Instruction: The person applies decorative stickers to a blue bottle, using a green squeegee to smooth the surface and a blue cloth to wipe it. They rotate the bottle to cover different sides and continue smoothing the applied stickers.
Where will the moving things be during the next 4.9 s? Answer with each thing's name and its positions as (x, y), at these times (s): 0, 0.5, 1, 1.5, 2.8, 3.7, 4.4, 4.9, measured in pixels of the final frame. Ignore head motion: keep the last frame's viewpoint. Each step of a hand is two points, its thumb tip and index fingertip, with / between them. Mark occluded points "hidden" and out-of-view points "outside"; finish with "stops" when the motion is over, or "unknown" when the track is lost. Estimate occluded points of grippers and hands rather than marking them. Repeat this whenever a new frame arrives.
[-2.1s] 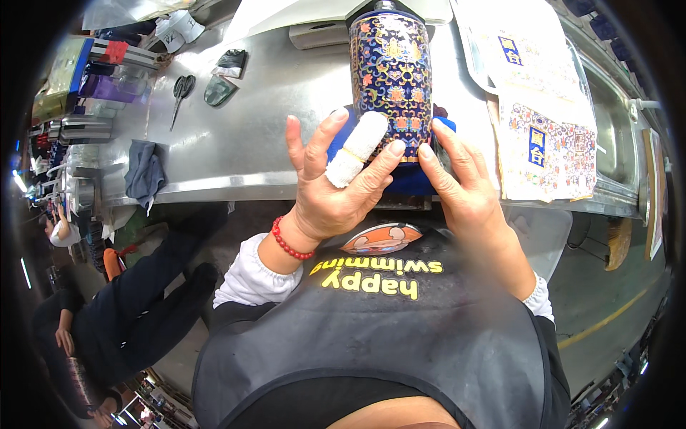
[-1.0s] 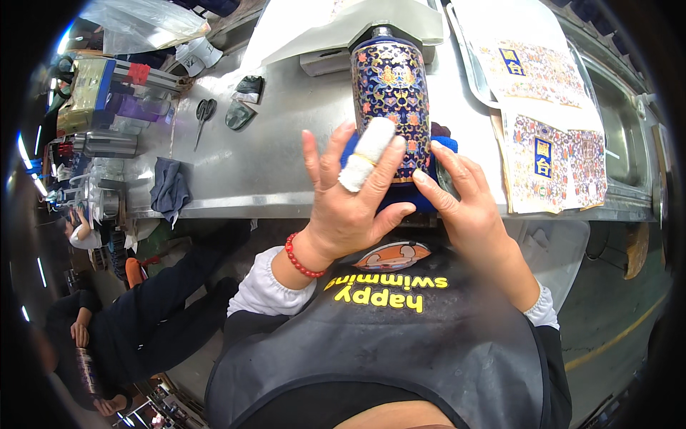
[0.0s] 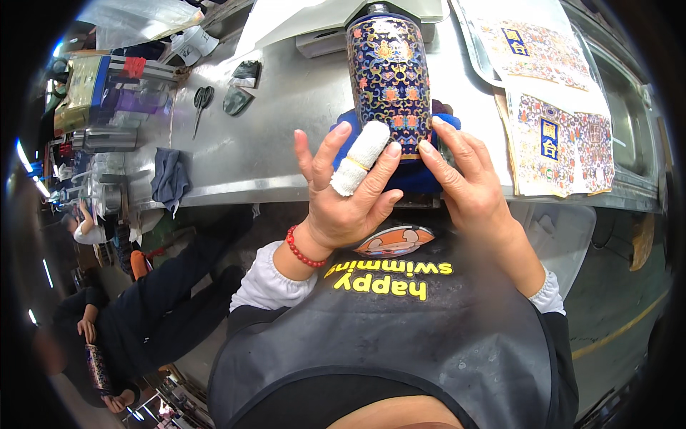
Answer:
green squeegee: hidden hidden (449, 155) hidden (420, 155) (448, 50) (459, 38) (423, 64)
left hand: (398, 190)/(394, 151) (411, 191)/(414, 154) (407, 188)/(397, 144) (404, 187)/(403, 150) (386, 157)/(347, 86) (379, 107)/(367, 42) (405, 108)/(405, 47) (368, 95)/(353, 38)
right hand: (446, 177)/(421, 144) (445, 177)/(421, 145) (447, 176)/(421, 145) (446, 175)/(421, 145) (452, 160)/(437, 145) (437, 32)/(436, 24) (457, 22)/(453, 18) (423, 76)/(413, 50)

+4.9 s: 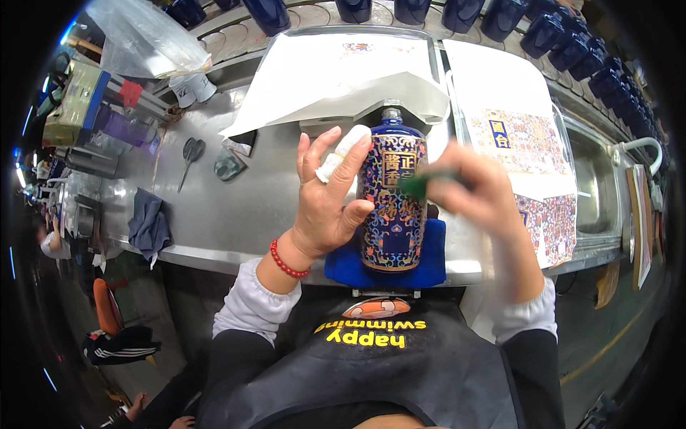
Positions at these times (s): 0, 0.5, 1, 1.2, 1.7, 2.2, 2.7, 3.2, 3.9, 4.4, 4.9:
green squeegee: (427, 182) (451, 150) (385, 235) (428, 220) (434, 248) hidden hidden hidden hidden hidden (449, 256)
left hand: (376, 210)/(365, 141) (385, 242)/(363, 157) (383, 263)/(338, 192) (388, 267)/(347, 191) (393, 268)/(356, 192) (384, 294)/(363, 246) (389, 292)/(374, 251) (390, 288)/(384, 252) (376, 277)/(373, 249) (382, 283)/(373, 249) (380, 275)/(387, 256)
right hand: (425, 194)/(421, 169) (448, 145)/(446, 136) (409, 243)/(392, 233) (434, 238)/(425, 216) (444, 264)/(438, 244) (423, 269)/(395, 255) (424, 271)/(391, 256) (427, 268)/(392, 255) (435, 266)/(401, 256) (428, 269)/(393, 257) (448, 253)/(445, 243)

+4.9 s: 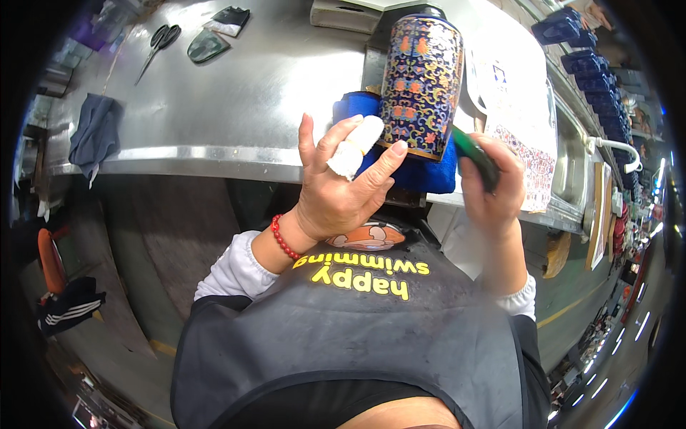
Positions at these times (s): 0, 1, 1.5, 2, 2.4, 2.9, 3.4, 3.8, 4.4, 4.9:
green squeegee: (475, 157) hidden hidden (466, 46) (467, 43) (463, 42) hidden hidden hidden hidden
left hand: (382, 177)/(403, 149) (416, 125)/(384, 50) (431, 96)/(395, 31) (432, 93)/(402, 33) (427, 81)/(402, 23) (428, 77)/(408, 29) (442, 92)/(427, 31) (441, 89)/(420, 25) (428, 96)/(386, 21) (427, 171)/(405, 57)
right hand: (467, 157)/(480, 137) (477, 88)/(479, 50) (440, 71)/(437, 30) (436, 70)/(430, 28) (436, 67)/(430, 24) (436, 66)/(429, 22) (445, 89)/(458, 45) (447, 87)/(459, 46) (450, 90)/(464, 45) (442, 108)/(458, 59)

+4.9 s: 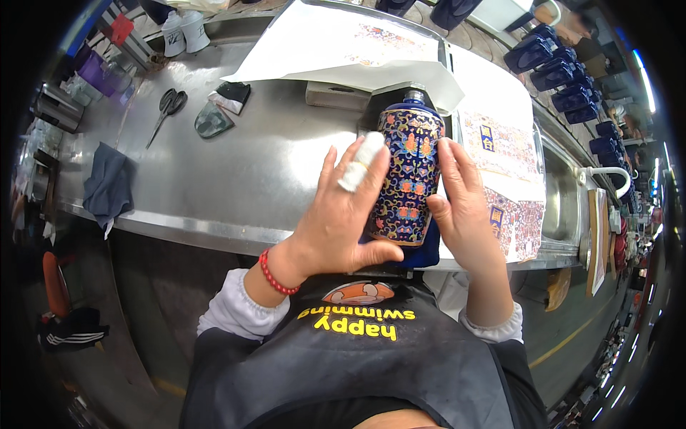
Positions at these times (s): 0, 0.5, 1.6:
left hand: (409, 256)/(390, 151) (417, 245)/(402, 142) (427, 208)/(402, 114)
right hand: (425, 194)/(441, 142) (414, 199)/(427, 145) (415, 175)/(430, 121)

